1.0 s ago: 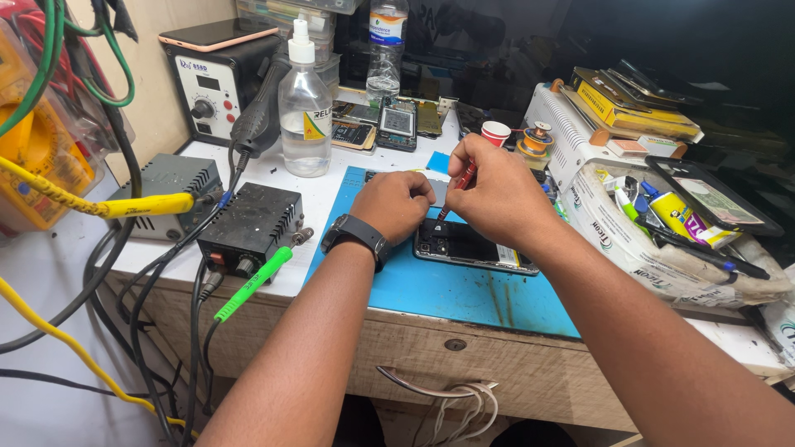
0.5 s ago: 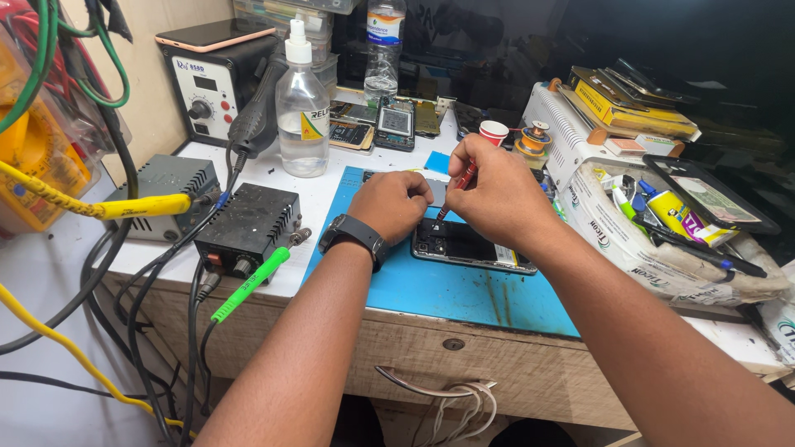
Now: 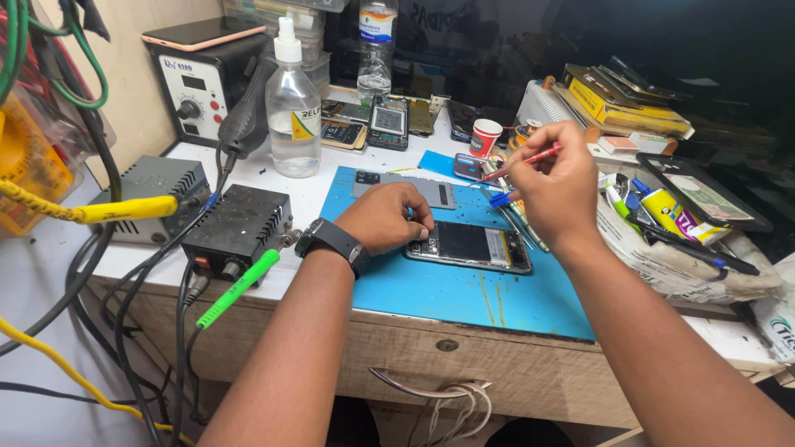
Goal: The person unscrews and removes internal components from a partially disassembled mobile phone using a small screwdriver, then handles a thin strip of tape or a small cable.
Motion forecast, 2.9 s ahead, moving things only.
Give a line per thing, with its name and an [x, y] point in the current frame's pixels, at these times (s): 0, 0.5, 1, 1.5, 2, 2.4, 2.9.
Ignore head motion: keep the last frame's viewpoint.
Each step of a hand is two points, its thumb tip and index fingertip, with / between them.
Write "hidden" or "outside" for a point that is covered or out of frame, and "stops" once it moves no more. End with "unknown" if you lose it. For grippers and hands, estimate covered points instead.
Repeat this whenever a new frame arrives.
small red screwdriver: [524, 163] [532, 191] [524, 196] [526, 195] [513, 197] [498, 215] [489, 223]
left hand: [423, 236]/[425, 231] [417, 197]/[419, 201] [407, 172]/[404, 170] [426, 193]/[427, 193] [415, 205]/[429, 207] stops
right hand: [515, 159]/[532, 147] [527, 184]/[548, 176] [517, 190]/[537, 180] [521, 186]/[550, 167] [521, 180]/[541, 167] [493, 214]/[508, 212] [502, 225]/[501, 217]

